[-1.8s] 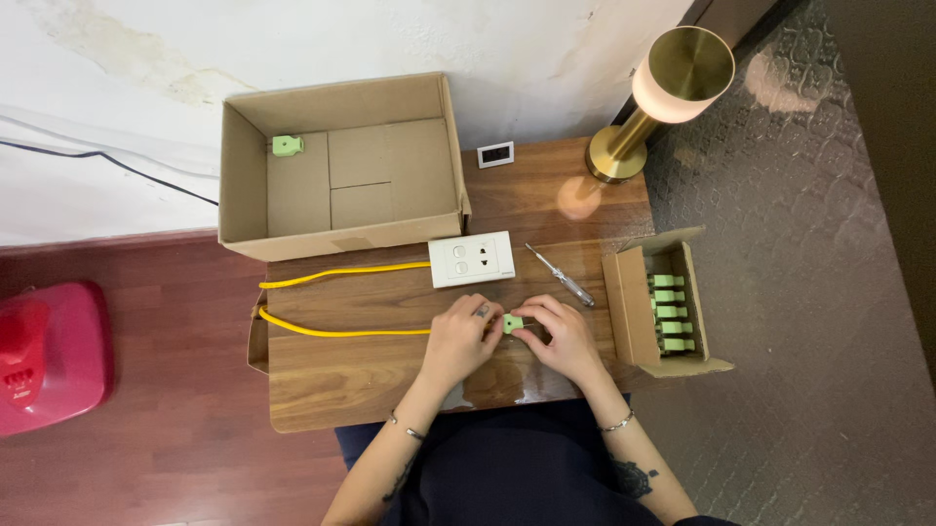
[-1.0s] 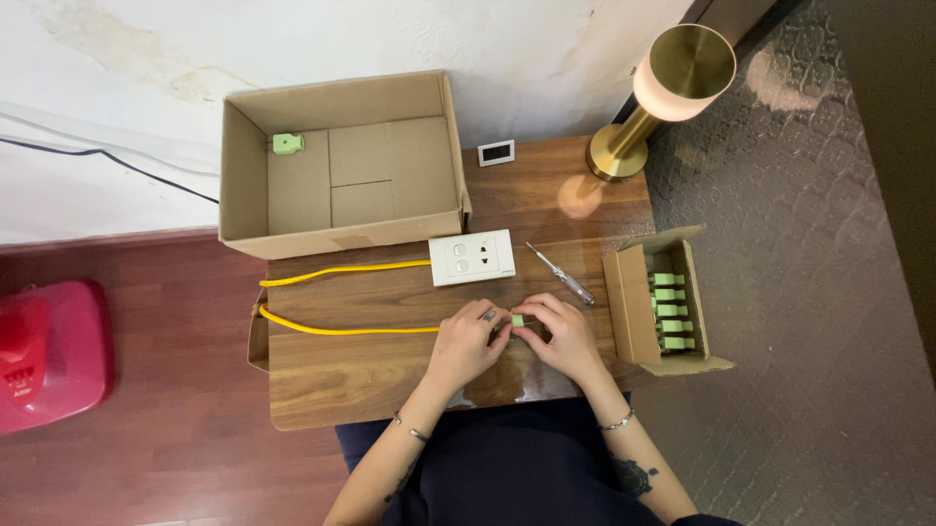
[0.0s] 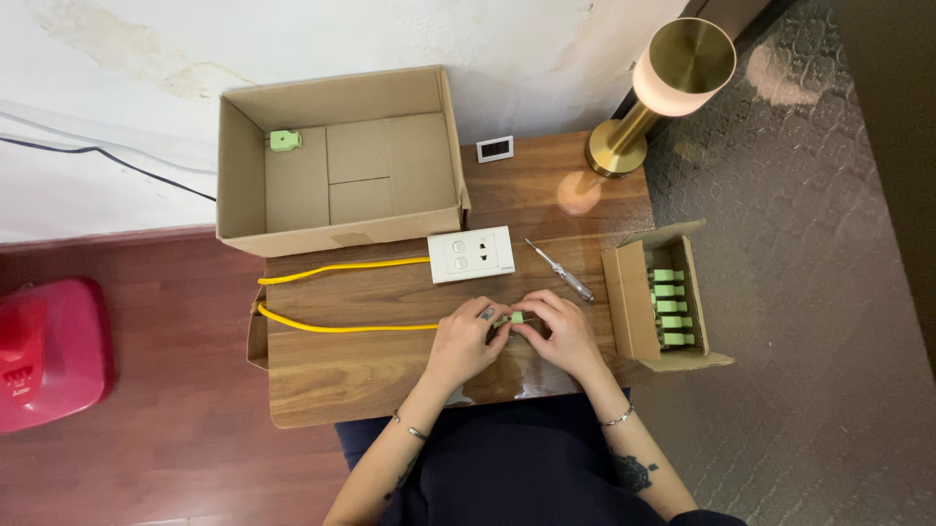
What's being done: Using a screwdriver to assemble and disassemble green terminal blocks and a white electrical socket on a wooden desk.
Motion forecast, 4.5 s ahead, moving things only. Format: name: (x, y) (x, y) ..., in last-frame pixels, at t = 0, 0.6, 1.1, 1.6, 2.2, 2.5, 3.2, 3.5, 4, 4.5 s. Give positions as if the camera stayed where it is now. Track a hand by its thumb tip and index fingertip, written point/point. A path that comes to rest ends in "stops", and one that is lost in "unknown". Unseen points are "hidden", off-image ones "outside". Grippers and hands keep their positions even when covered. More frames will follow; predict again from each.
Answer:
green plug on yellow cable: (515, 317) (512, 318) (515, 318) (514, 322) (515, 323) (506, 312) (503, 297) (505, 297) (510, 300) (513, 303)
right hand: (509, 324)/(511, 308) (508, 324)/(510, 307) (509, 325)/(511, 307) (509, 326)/(510, 309) (508, 333)/(514, 311) (530, 304)/(521, 297) (516, 307)/(514, 302) (520, 303)/(520, 303) (515, 306)/(518, 306) (513, 305)/(522, 305)

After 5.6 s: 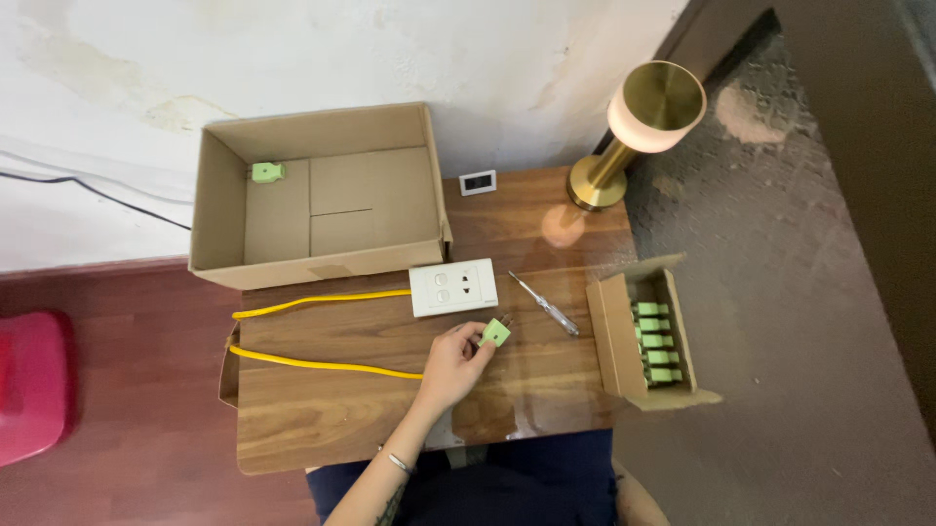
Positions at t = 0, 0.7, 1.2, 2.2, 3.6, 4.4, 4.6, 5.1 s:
clear-handled screwdriver: (546, 305) (546, 305) (546, 305) (545, 306) (530, 366) stops
right hand: (599, 419)/(592, 408) (596, 443)/(588, 430) (590, 451)/(584, 440) (539, 335)/(556, 314) (534, 380)/(534, 366) (531, 370)/(542, 369) (530, 376)/(536, 370) (528, 377)/(534, 372)

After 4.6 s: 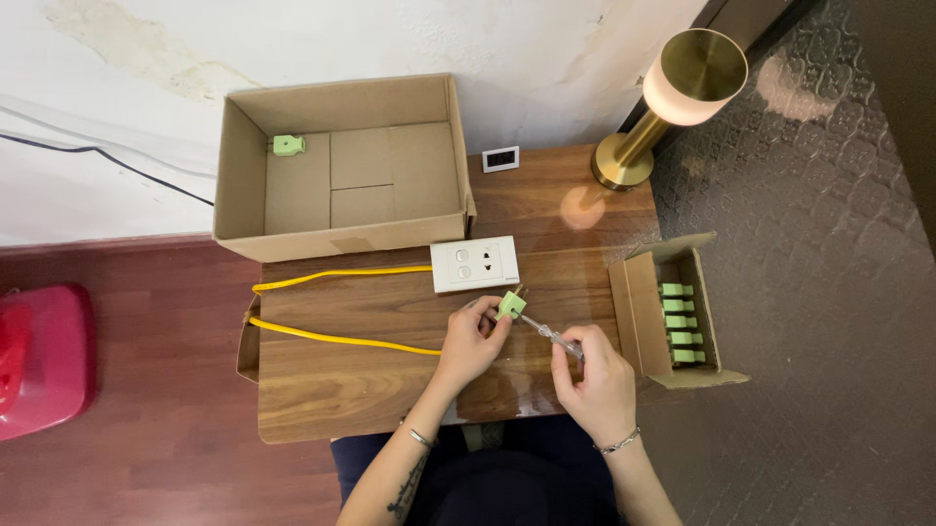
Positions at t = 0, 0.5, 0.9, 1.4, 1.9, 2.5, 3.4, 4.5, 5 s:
right hand: (555, 347)/(561, 341) (553, 347)/(559, 343) (550, 340)/(563, 341) (551, 349)/(554, 336) (549, 336)/(560, 333) (549, 336)/(555, 326) (554, 337)/(561, 315) (552, 334)/(554, 324) (557, 342)/(559, 334)

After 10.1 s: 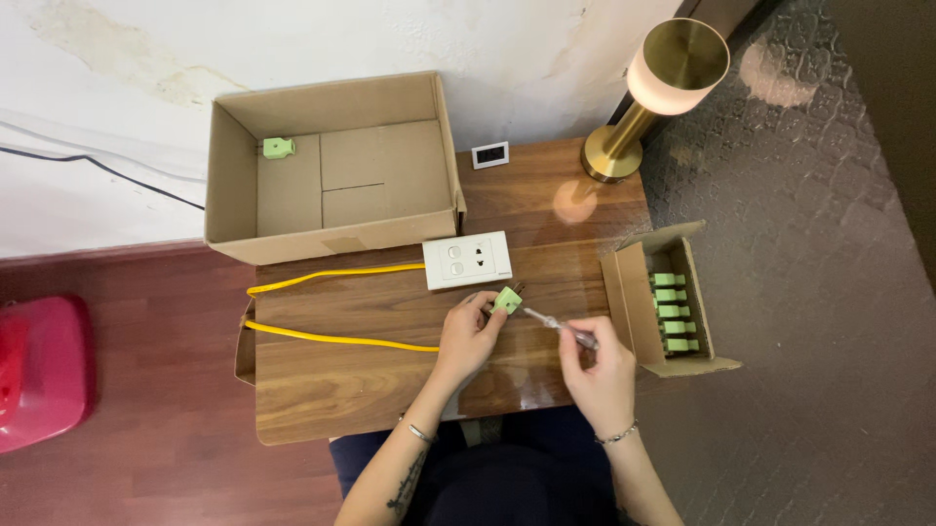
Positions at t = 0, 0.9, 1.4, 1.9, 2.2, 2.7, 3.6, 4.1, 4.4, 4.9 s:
green plug on yellow cable: (507, 301) (510, 302) (507, 301) (498, 274) (485, 246) stops
clear-handled screwdriver: (557, 326) (564, 267) stops
left hand: (498, 310)/(500, 301) (500, 313)/(501, 302) (500, 314)/(499, 305) (488, 322)/(500, 312) (458, 290)/(449, 273) (462, 269)/(446, 248) stops
right hand: (560, 332)/(563, 326) (560, 290)/(567, 283) (514, 317)/(501, 307) (489, 282)/(487, 267) (477, 253)/(477, 236) (473, 259)/(477, 242) stops

